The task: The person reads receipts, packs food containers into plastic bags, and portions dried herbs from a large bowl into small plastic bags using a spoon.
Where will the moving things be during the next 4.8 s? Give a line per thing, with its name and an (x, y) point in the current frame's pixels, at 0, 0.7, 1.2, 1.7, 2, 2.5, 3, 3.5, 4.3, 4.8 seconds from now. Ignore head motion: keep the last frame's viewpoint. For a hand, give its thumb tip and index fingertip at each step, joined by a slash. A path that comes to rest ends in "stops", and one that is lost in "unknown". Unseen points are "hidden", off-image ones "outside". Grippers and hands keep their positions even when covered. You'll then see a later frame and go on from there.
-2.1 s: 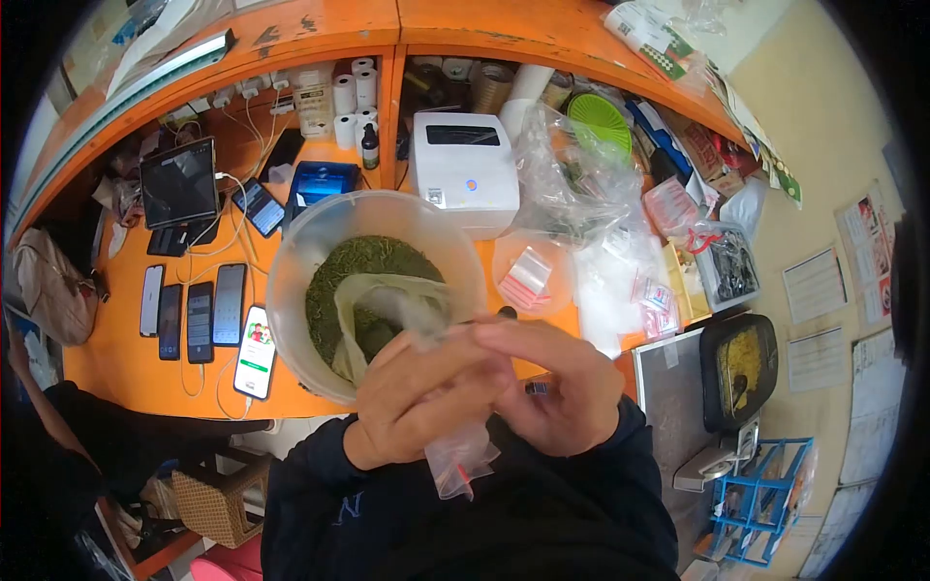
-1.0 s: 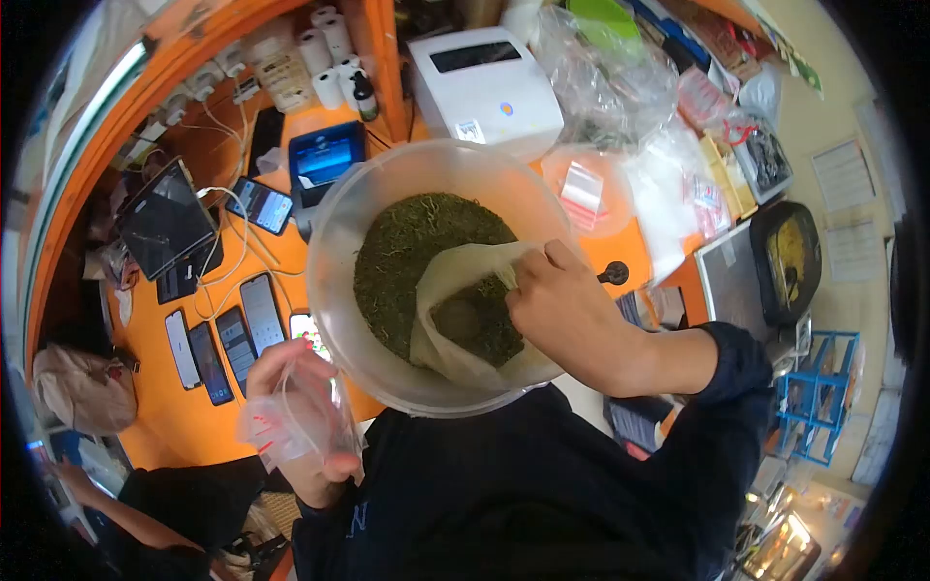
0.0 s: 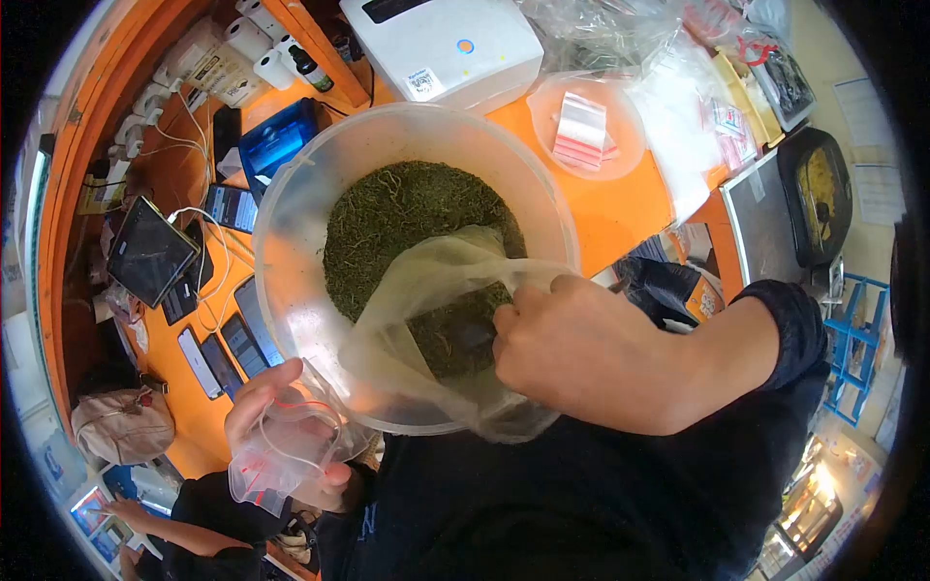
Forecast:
black long-handled spoon: (487, 334) (547, 336) (586, 268) (534, 207) (516, 222) (531, 238) stops
bunch of empty small zip bags: (264, 474) (285, 506) (333, 472) (336, 405) (307, 398) (326, 459) (338, 507) (318, 503) (265, 446) (260, 459)
small clear zip bag: (312, 428) (323, 455) (377, 436) (389, 401) (365, 406) (358, 439) (388, 509) (457, 488) hidden hidden
small clear zip bag: hidden hidden hidden hidden hidden hidden hidden hidden (345, 464) (325, 475)
left hand: (356, 471)/(242, 380) (401, 501)/(269, 407) (424, 450)/(319, 392) (423, 422)/(329, 364) (397, 422)/(321, 348) (422, 447)/(277, 407) (358, 482)/(336, 477) (348, 486)/(317, 456) (283, 437)/(274, 414) (282, 446)/(279, 431)
right hand: (548, 356)/(542, 345) (585, 343)/(580, 332) (618, 324)/(617, 302) (557, 361)/(564, 340) (594, 412)/(529, 421) (402, 481)/(367, 474) (374, 530)/(331, 523) (581, 448)/(658, 439) (327, 443)/(321, 431) (222, 447)/(236, 425)

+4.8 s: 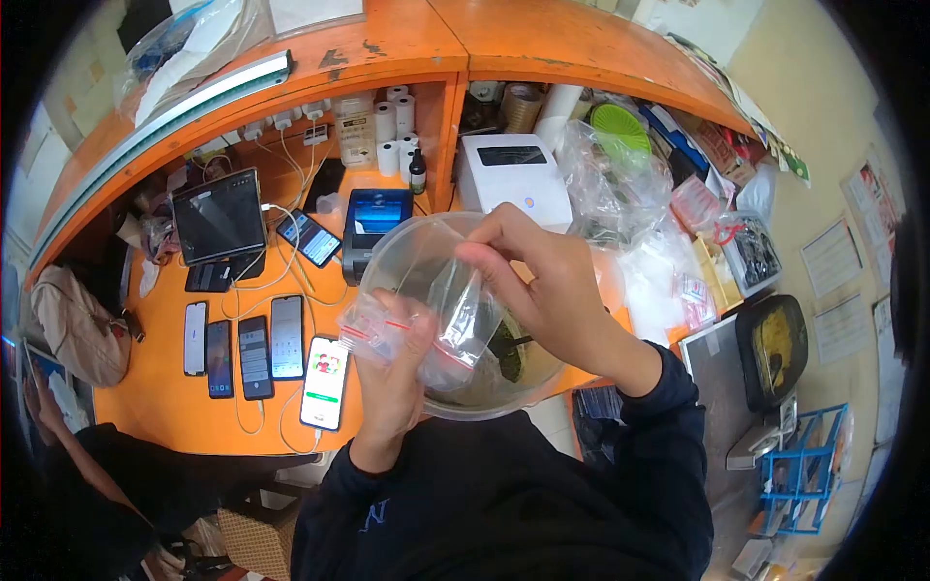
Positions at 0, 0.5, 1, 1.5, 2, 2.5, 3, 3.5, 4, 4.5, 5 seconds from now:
black long-handled spoon: (523, 340) (523, 340) (523, 340) (523, 340) (542, 342) (494, 379) (524, 385) (544, 376) (566, 358) (552, 296) (559, 296)
bunch of empty small zip bags: (381, 331) (371, 369) (412, 408) (475, 444) (312, 410) (316, 334) (331, 350) (388, 368) (412, 366) (439, 325) (431, 315)
small clear zip bag: (462, 322) (451, 367) (438, 329) (430, 349) (352, 369) (348, 330) (362, 332) (431, 349) (453, 345) (482, 329) (476, 331)
translucent plastic bag of dried herbs: (487, 366) (487, 366) (487, 366) (487, 366) (481, 338) (485, 320) (490, 332) stops
left hand: (421, 316)/(415, 315) (420, 341)/(411, 349) (458, 361)/(420, 359) (491, 382)/(486, 369) (399, 425)/(301, 337) (379, 364)/(301, 295) (403, 375)/(322, 301) (469, 386)/(391, 307) (489, 376)/(433, 309) (505, 349)/(444, 273) (500, 341)/(443, 268)
right hand: (468, 252)/(479, 249) (441, 395)/(434, 348) (488, 362)/(487, 325) (495, 351)/(489, 294) (537, 357)/(531, 349) (526, 352)/(533, 347) (568, 334)/(557, 334) (585, 352)/(577, 346) (602, 338)/(596, 329) (579, 296)/(578, 277) (616, 313)/(602, 285)

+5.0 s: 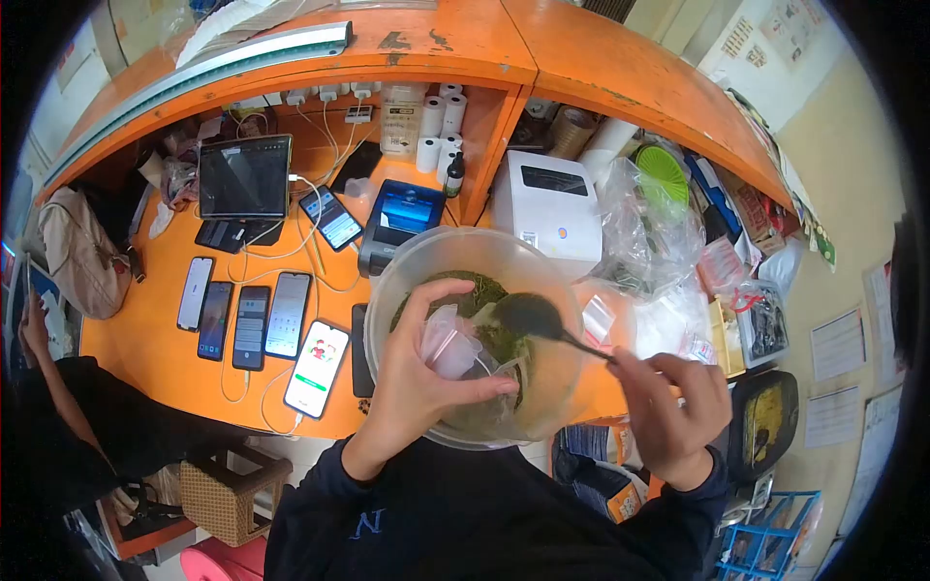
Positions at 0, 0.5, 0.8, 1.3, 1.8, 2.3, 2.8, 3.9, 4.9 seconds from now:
black long-handled spoon: (578, 344) (546, 357) (546, 357) (546, 357) (546, 357) hidden hidden hidden hidden
bunch of empty small zip bags: (448, 343) (444, 375) (419, 380) (480, 476) (626, 388) (555, 404) (516, 419) (510, 472) (574, 505)
small clear zip bag: (491, 369) (512, 347) (500, 373) (574, 410) (694, 337) hidden hidden hidden hidden
small clear zip bag: hidden hidden hidden hidden hidden hidden (582, 395) (617, 389) (601, 422)
left hand: (513, 385)/(470, 295) (515, 395)/(473, 299) (481, 383)/(480, 351) (511, 416)/(514, 413) (664, 395)/(657, 350) (605, 379)/(587, 380) (579, 393)/(544, 393) (582, 434)/(557, 425) (577, 439)/(587, 448)
right hand: (635, 380)/(630, 350) (522, 390)/(525, 364) (529, 401)/(530, 379) (553, 427)/(574, 385) (714, 321)/(714, 307) (602, 422)/(603, 393) (599, 371)/(613, 367) (671, 364)/(642, 361) (622, 401)/(639, 372)

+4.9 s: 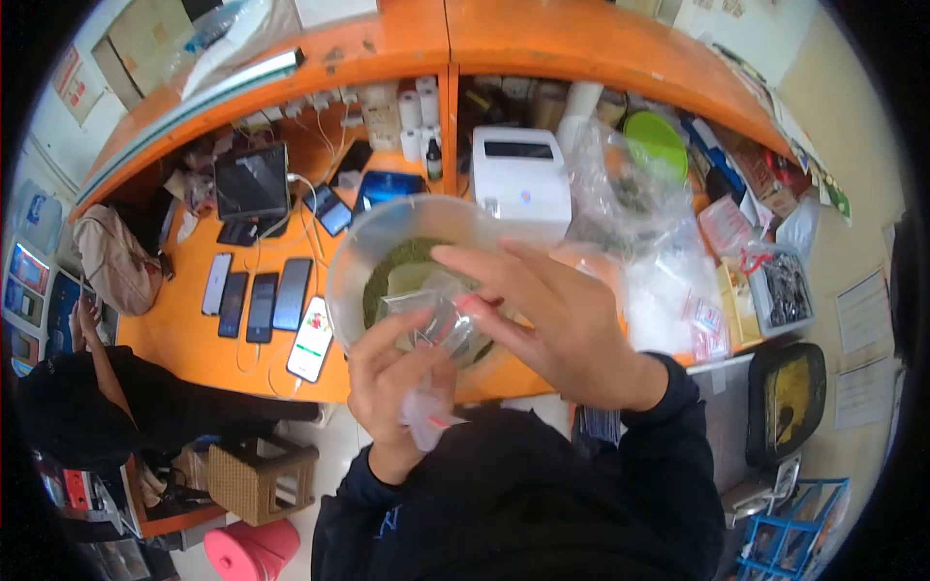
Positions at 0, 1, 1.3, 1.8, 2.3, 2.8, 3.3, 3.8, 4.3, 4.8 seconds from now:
black long-handled spoon: hidden (500, 301) (473, 303) (465, 317) (463, 326) (492, 328) (506, 314) (471, 255) (499, 246) (423, 314)
bunch of empty small zip bags: (429, 414) (280, 354) (280, 342) (284, 342) (297, 332) (308, 352) (346, 333) (381, 296) (356, 297) (349, 307)
small clear zip bag: (443, 322) (312, 334) (317, 323) (323, 323) (334, 316) (350, 329) (389, 311) (410, 295) (394, 277) (394, 272)
translucent plastic bag of dried herbs: (414, 298) (434, 313) (429, 317) (440, 324) stops
left hand: (437, 347)/(431, 348) (329, 359)/(257, 322) (333, 339)/(251, 306) (355, 343)/(263, 304) (360, 325)/(272, 300) (385, 344)/(287, 299) (423, 336)/(373, 281) (432, 303)/(402, 264) (422, 302)/(387, 247) (419, 305)/(374, 243)
right hand: (477, 308)/(453, 261) (493, 317)/(492, 302) (476, 320)/(480, 312) (497, 310)/(500, 308) (494, 320)/(495, 322) (523, 323)/(522, 321) (539, 312)/(536, 304) (505, 270)/(509, 247) (536, 270)/(538, 241) (426, 290)/(415, 271)

